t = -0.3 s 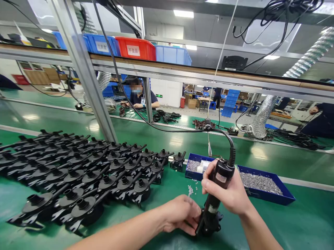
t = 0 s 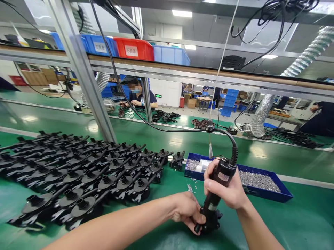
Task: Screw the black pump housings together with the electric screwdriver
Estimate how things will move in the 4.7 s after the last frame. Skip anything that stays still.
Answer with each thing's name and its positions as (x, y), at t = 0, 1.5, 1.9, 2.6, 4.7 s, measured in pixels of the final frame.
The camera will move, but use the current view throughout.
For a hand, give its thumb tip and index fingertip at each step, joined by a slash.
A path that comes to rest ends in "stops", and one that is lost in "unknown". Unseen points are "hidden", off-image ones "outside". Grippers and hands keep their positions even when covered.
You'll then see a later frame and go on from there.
black electric screwdriver: (219, 185) (212, 186) (229, 178) (218, 180) (209, 186)
right hand: (204, 181)/(209, 177) (198, 180)/(202, 172) (215, 170)/(220, 169) (206, 172)/(210, 169) (201, 174)/(201, 167)

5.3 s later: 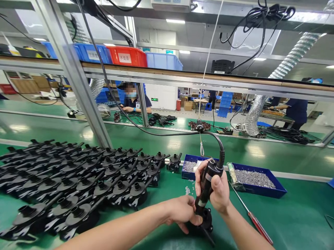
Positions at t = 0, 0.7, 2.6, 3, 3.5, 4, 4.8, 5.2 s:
black electric screwdriver: (207, 185) (204, 185) (208, 179) (210, 181) (210, 181) (211, 179) (203, 179) (205, 179)
left hand: (204, 230)/(198, 214) (205, 229)/(196, 211) (187, 188)/(187, 192) (190, 205)/(190, 206) (200, 211)/(192, 209) (204, 219)/(194, 208) (205, 220)/(197, 210) (203, 221)/(198, 212)
right hand: (214, 178)/(201, 171) (215, 180)/(196, 168) (196, 171)/(200, 170) (199, 168)/(203, 168) (198, 169)/(202, 168) (200, 168)/(203, 168) (212, 170)/(198, 160) (200, 170)/(200, 164)

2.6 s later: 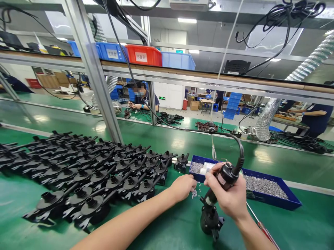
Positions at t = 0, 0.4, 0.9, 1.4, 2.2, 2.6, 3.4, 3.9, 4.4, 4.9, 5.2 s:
black electric screwdriver: (221, 185) (223, 187) (223, 186) (225, 184) (215, 184) (218, 185) (217, 185) (217, 186) (214, 186) (216, 185) (229, 184)
left hand: (193, 190)/(194, 193) (197, 207)/(196, 209) (208, 216)/(199, 212) (212, 225)/(201, 212) (212, 226)/(204, 214) (210, 226)/(204, 215) (211, 226)/(205, 211) (213, 227)/(206, 217) (212, 224)/(204, 217) (213, 222)/(203, 210) (217, 242)/(208, 189)
right hand: (208, 174)/(211, 174) (212, 172)/(216, 172) (210, 173)/(214, 172) (212, 172)/(215, 173) (226, 176)/(210, 163) (214, 174)/(212, 168) (211, 175)/(211, 169) (227, 178)/(209, 167) (202, 174)/(205, 168) (204, 175)/(207, 168) (217, 175)/(219, 169)

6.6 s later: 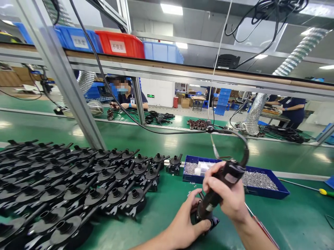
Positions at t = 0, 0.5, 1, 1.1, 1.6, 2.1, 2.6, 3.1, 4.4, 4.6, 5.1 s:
black electric screwdriver: (220, 187) (223, 181) (223, 182) (223, 182) (227, 182) (224, 192) (222, 193) (226, 177) (208, 174) stops
black pump housing: (205, 219) (204, 215) stops
left hand: (212, 223)/(204, 191) (211, 223)/(201, 190) (209, 223)/(202, 191) (209, 223)/(202, 190) (206, 223)/(203, 188) (207, 223)/(207, 188) (207, 222)/(206, 188) (208, 227)/(203, 191) (211, 229)/(205, 192) (212, 228)/(205, 192) (214, 231)/(204, 191)
right hand: (211, 179)/(214, 176) (209, 173)/(212, 174) (209, 179)/(212, 180) (209, 180)/(212, 180) (214, 175)/(216, 176) (207, 192)/(210, 189) (208, 195)/(211, 192) (215, 169)/(218, 169) (198, 174)/(201, 173) (197, 171)/(200, 172) (197, 167)/(201, 170)

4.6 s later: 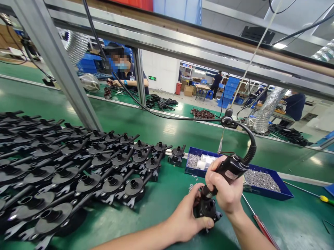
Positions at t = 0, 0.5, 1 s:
black electric screwdriver: (223, 177) (223, 175) (232, 177)
left hand: (216, 228)/(209, 189) (218, 232)/(208, 188) (209, 219)/(194, 185)
right hand: (209, 171)/(212, 171) (209, 166)/(213, 170) (218, 167)/(222, 166)

